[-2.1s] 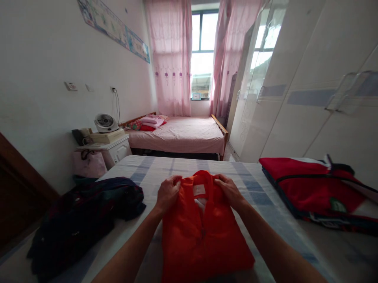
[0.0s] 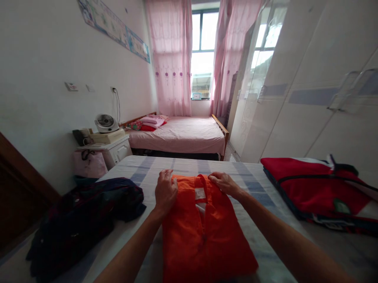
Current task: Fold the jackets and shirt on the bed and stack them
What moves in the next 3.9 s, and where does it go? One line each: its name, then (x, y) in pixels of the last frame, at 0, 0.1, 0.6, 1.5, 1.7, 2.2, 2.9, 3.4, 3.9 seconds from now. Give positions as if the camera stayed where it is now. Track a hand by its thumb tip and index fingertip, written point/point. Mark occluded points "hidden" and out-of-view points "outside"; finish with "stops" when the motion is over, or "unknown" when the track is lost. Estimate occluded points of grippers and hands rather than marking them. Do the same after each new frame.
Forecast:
orange jacket: (205, 228) (205, 227) (206, 229) (204, 228) (205, 229) (205, 233) (200, 228) (199, 226) (199, 224)
left hand: (176, 177)/(176, 169) (184, 179)/(184, 168) (194, 184)/(196, 183) (197, 168)/(196, 167) (191, 176)/(192, 173) (193, 206)/(191, 192) (201, 265)/(191, 221) (194, 260)/(198, 238) outside/(211, 256)
right hand: (210, 176)/(210, 183) (211, 174)/(208, 179) (210, 177)/(208, 180) (219, 178)/(216, 175) (209, 182)/(206, 171) (215, 192)/(210, 185) (211, 236)/(207, 236) (204, 246)/(207, 251) (210, 236)/(208, 239)

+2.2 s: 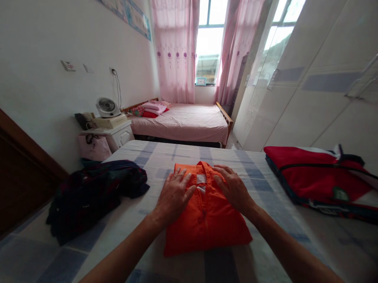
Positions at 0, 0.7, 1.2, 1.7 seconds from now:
orange jacket: (205, 211) (201, 207) (200, 204) (199, 203)
left hand: (195, 187)/(192, 175) (200, 236)/(191, 200) (194, 231)/(198, 214) (211, 256)/(209, 230)
right hand: (216, 176)/(211, 169) (210, 213)/(206, 213) (203, 221)/(205, 226) (210, 213)/(207, 216)

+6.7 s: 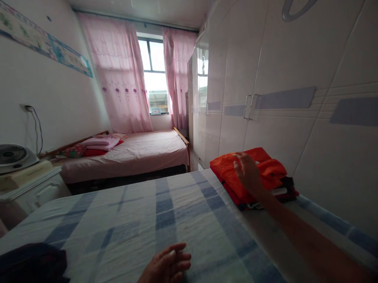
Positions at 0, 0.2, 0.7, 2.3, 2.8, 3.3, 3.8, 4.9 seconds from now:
dark navy and red patterned shirt: (30, 266) (30, 266) (30, 266) outside outside outside outside outside
left hand: (177, 252)/(183, 247) (175, 255)/(183, 250) (151, 250)/(158, 243) outside (126, 252)/(123, 239) outside unknown
right hand: (234, 165)/(231, 157) (197, 211)/(191, 204) (191, 235)/(188, 232) unknown

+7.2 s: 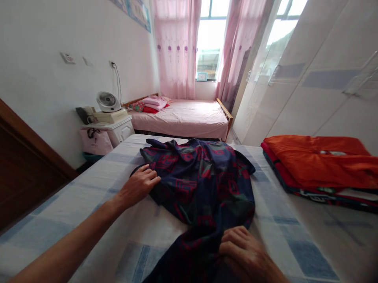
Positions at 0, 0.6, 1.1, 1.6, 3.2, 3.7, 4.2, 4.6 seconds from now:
dark navy and red patterned shirt: (201, 185) (193, 188) (194, 189) (194, 193) (187, 170) (184, 172) (187, 162) (185, 185)
left hand: (154, 181)/(159, 182) (134, 179)/(130, 177) (128, 171)/(129, 173) (127, 184)/(125, 179) (106, 185)/(103, 185) unknown
right hand: (225, 252)/(223, 262) (249, 179)/(249, 178) (267, 176)/(265, 173) (262, 182)/(262, 182) (253, 169)/(252, 169) (249, 178)/(247, 180) (298, 159)/(292, 158) (272, 208)/(270, 207)

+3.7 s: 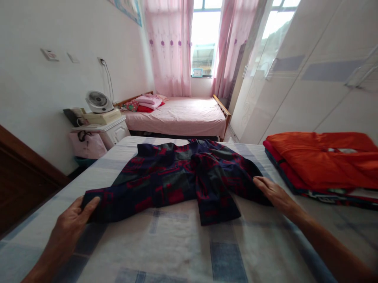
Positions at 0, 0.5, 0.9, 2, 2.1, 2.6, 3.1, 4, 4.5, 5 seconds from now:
dark navy and red patterned shirt: (183, 177) (185, 170) (185, 194) (187, 194) (187, 194) (186, 196) (182, 195) (184, 198) (181, 200) (191, 197)
right hand: (254, 182)/(252, 183) (312, 163)/(303, 161) (283, 217)/(278, 214) (264, 192)/(266, 193) (268, 190)/(271, 191) (244, 186)/(240, 174) (242, 187)/(237, 178) (243, 188)/(238, 178) (244, 190)/(238, 180) (246, 193)/(241, 192)

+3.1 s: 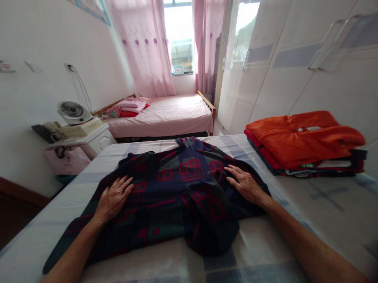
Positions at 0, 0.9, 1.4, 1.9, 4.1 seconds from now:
left hand: (131, 188)/(132, 180) (153, 206)/(154, 203) (138, 264)/(131, 234) (84, 225)/(88, 219) (103, 222)/(103, 216)
right hand: (227, 178)/(223, 169) (229, 178)/(224, 169) (230, 180)/(224, 171) (231, 183)/(226, 182) (228, 190)/(225, 190)

